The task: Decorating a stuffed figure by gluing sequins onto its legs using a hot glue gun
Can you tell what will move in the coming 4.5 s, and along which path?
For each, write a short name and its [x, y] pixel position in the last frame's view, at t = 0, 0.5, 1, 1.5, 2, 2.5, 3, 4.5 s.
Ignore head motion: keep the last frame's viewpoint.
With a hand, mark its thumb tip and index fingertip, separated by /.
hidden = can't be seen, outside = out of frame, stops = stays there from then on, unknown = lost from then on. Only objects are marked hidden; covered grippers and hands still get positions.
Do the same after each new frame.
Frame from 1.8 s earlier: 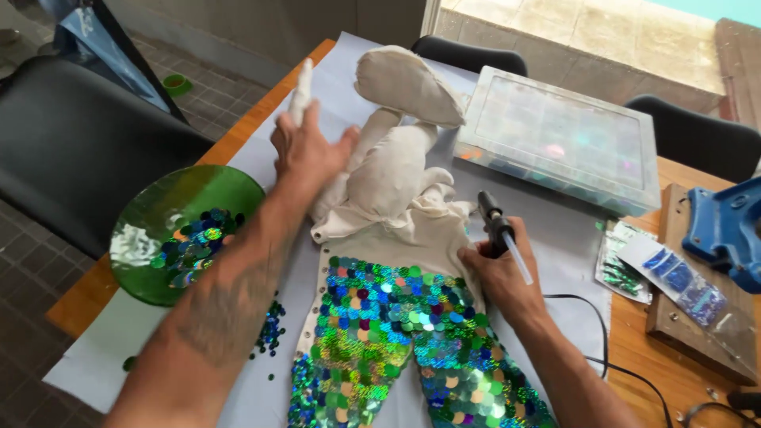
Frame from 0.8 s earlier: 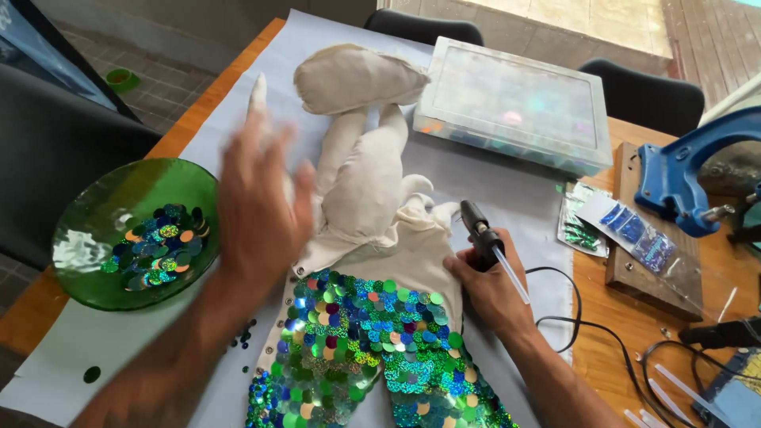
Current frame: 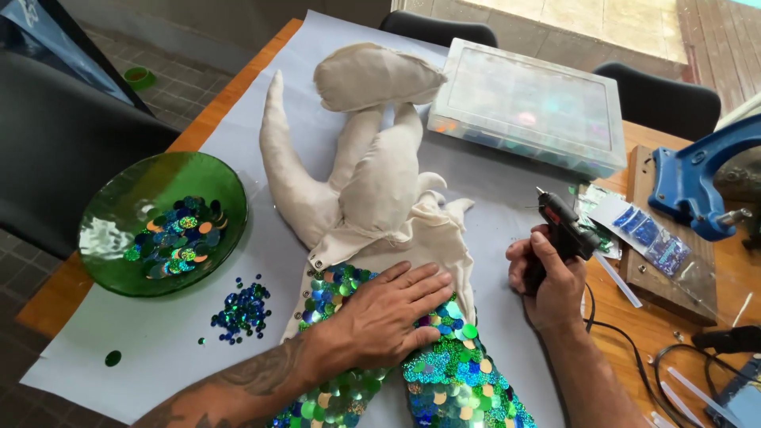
black hot glue gun: [562, 228] [557, 230] [553, 226] [554, 226] [536, 236] [463, 264] [461, 262] [529, 250]
iridescent green-orange sequin: hidden hidden hidden [204, 226] [294, 248] [407, 276] [409, 281] [403, 282]
left hand: [441, 333]/[454, 286] [439, 314]/[454, 259] [213, 238]/[211, 229] [204, 226]/[204, 221] [284, 268]/[283, 256] [412, 286]/[399, 290] [409, 279]/[408, 286] [392, 290]/[415, 277]
right hand: [535, 235]/[533, 237] [530, 240]/[528, 237] [527, 238]/[526, 239] [528, 236]/[527, 234] [522, 244]/[502, 242] [451, 266]/[473, 302] [448, 264]/[481, 303] [539, 247]/[505, 281]

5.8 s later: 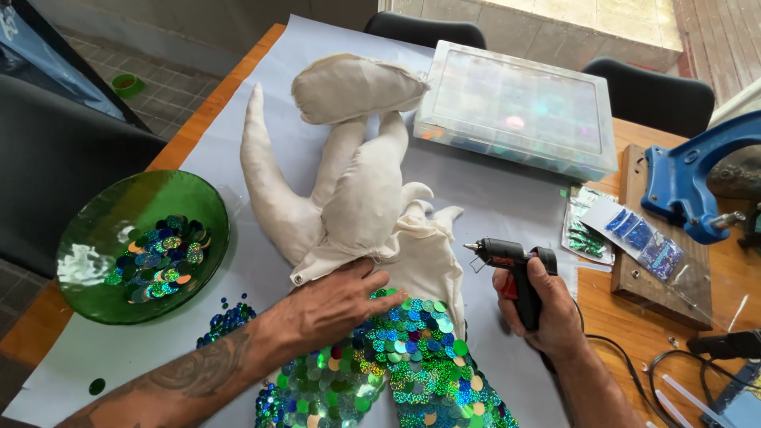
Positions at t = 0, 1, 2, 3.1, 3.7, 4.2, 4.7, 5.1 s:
black hot glue gun: [518, 262] [515, 255] [517, 261] [513, 258] [511, 272] [462, 276] stops
purple sequin: hidden hidden [188, 236] [164, 229] hidden hidden [406, 295] [408, 292]
left hand: [361, 298]/[407, 292] [182, 250]/[186, 235] [175, 241]/[171, 238] [166, 232]/[165, 234] [157, 228]/[157, 227] [397, 302]/[381, 310] [396, 292]/[401, 298] [404, 294]/[398, 299]
right hand: [536, 263]/[495, 276] [537, 260]/[499, 277] [537, 263]/[498, 282] [532, 263]/[491, 281] [517, 276]/[498, 302] [447, 281]/[472, 313] [445, 279]/[479, 312] [430, 280]/[472, 314]

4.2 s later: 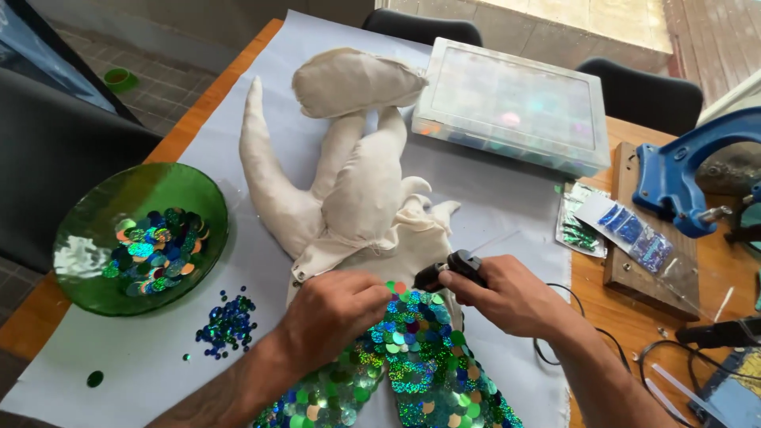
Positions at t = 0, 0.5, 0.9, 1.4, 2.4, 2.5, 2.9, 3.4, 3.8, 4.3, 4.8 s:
black hot glue gun: [455, 270] [454, 266] [451, 266] [451, 269] [489, 263] [498, 253] [495, 259] stops
left hand: [392, 296]/[376, 303] [391, 286]/[395, 292] [398, 288]/[393, 294] [392, 287]/[389, 290] [379, 294]/[405, 285] [385, 296]/[408, 287] [359, 279]/[406, 290] [398, 321]/[411, 287] [380, 303]/[410, 290] [358, 317]/[391, 287] [139, 241]/[145, 225]
right hand: [441, 274]/[465, 306] [439, 273]/[472, 305] [425, 274]/[466, 307] [429, 276]/[476, 309] [488, 262]/[473, 296] [512, 250]/[476, 283] [509, 259]/[473, 287] [512, 263]/[474, 290] [510, 265]/[473, 292] [510, 264]/[473, 293] [512, 260]/[474, 285]

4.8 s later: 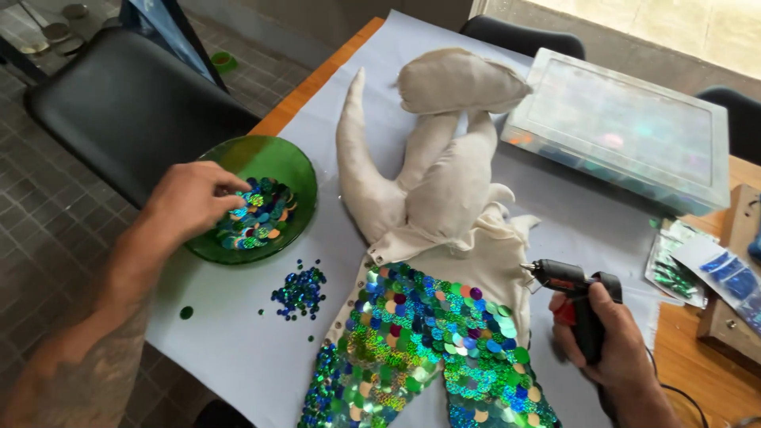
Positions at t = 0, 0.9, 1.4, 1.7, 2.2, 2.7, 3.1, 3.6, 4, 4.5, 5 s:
black hot glue gun: [578, 285] [571, 286] [558, 297] [565, 299] [555, 297] [659, 286] [651, 292] [568, 298] [567, 297] [566, 298] [560, 295]
dark teal sequin: hidden [279, 209] [439, 278] [470, 288] [484, 296] [545, 295] [540, 291] [475, 292] [475, 293] stops
left hand: [241, 200]/[247, 187] [273, 205]/[275, 205] [436, 291]/[439, 270] [462, 298]/[467, 296] [485, 300]/[480, 300] [542, 290]/[551, 292] [533, 293]/[538, 286] [469, 295]/[467, 299] [468, 293]/[466, 296] [465, 305]/[469, 295] [469, 305]/[473, 293]
right hand: [599, 287]/[549, 305] [590, 288]/[544, 311] [565, 302]/[543, 327] [567, 302]/[548, 331] [548, 301]/[547, 331] [654, 275]/[670, 337] [648, 279]/[664, 340] [558, 293]/[568, 337] [556, 288]/[570, 334] [555, 289]/[569, 336] [549, 288]/[558, 331]

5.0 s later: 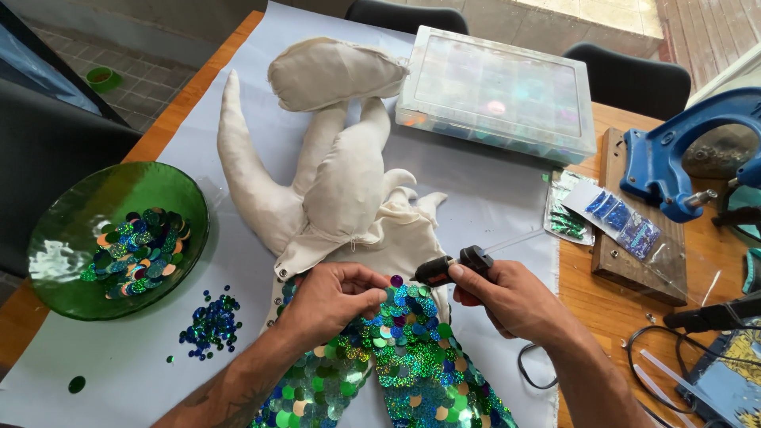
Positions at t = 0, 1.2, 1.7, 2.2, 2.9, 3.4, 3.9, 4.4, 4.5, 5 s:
black hot glue gun: [460, 267] [459, 265] [478, 253] [498, 248] [475, 266] [462, 274] [461, 273] [479, 262] [483, 259] [491, 258]
dark teal sequin: [389, 289] [406, 281] stops
left hand: [385, 296]/[389, 283] [402, 281]/[404, 275] [404, 284]/[397, 272] [387, 287]/[406, 287] [336, 303]/[375, 265] [403, 285]/[405, 283] [395, 270]/[411, 267] [409, 274]/[409, 257] [411, 274]/[412, 258] [418, 277]/[414, 272]
right hand: [449, 264]/[466, 302] [446, 272]/[468, 304] [474, 249]/[480, 292] [522, 239]/[475, 271] [469, 272]/[467, 293] [450, 279]/[473, 306] [446, 278]/[480, 306] [471, 260]/[482, 300] [477, 253]/[495, 302] [494, 247]/[489, 294]

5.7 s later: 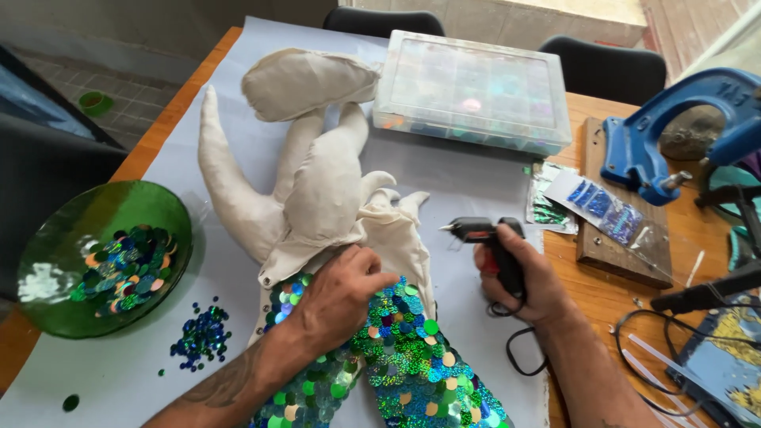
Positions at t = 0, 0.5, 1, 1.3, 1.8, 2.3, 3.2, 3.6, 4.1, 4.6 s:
black hot glue gun: [492, 237] [495, 234] [499, 233] [491, 231] [487, 235] [488, 233] [455, 271] stops
dark blue-green sequin: hidden hidden hidden hidden [143, 249] [114, 244] [374, 290] [397, 278] [403, 281] [408, 282]
left hand: [372, 277]/[392, 281] [390, 303]/[388, 300] [329, 328]/[310, 323] [127, 263]/[128, 253] [149, 255]/[149, 245] [118, 252]/[117, 240] [372, 294]/[378, 285] [390, 279]/[395, 266] [400, 279]/[405, 274] [401, 281]/[404, 277]
right hand: [505, 218]/[473, 255] [509, 228]/[476, 242] [516, 226]/[487, 244] [511, 224]/[481, 238] [507, 227]/[480, 261] [506, 228]/[481, 258] [447, 276]/[457, 303] [443, 268]/[456, 296] [438, 274]/[462, 300] [438, 273]/[463, 299]

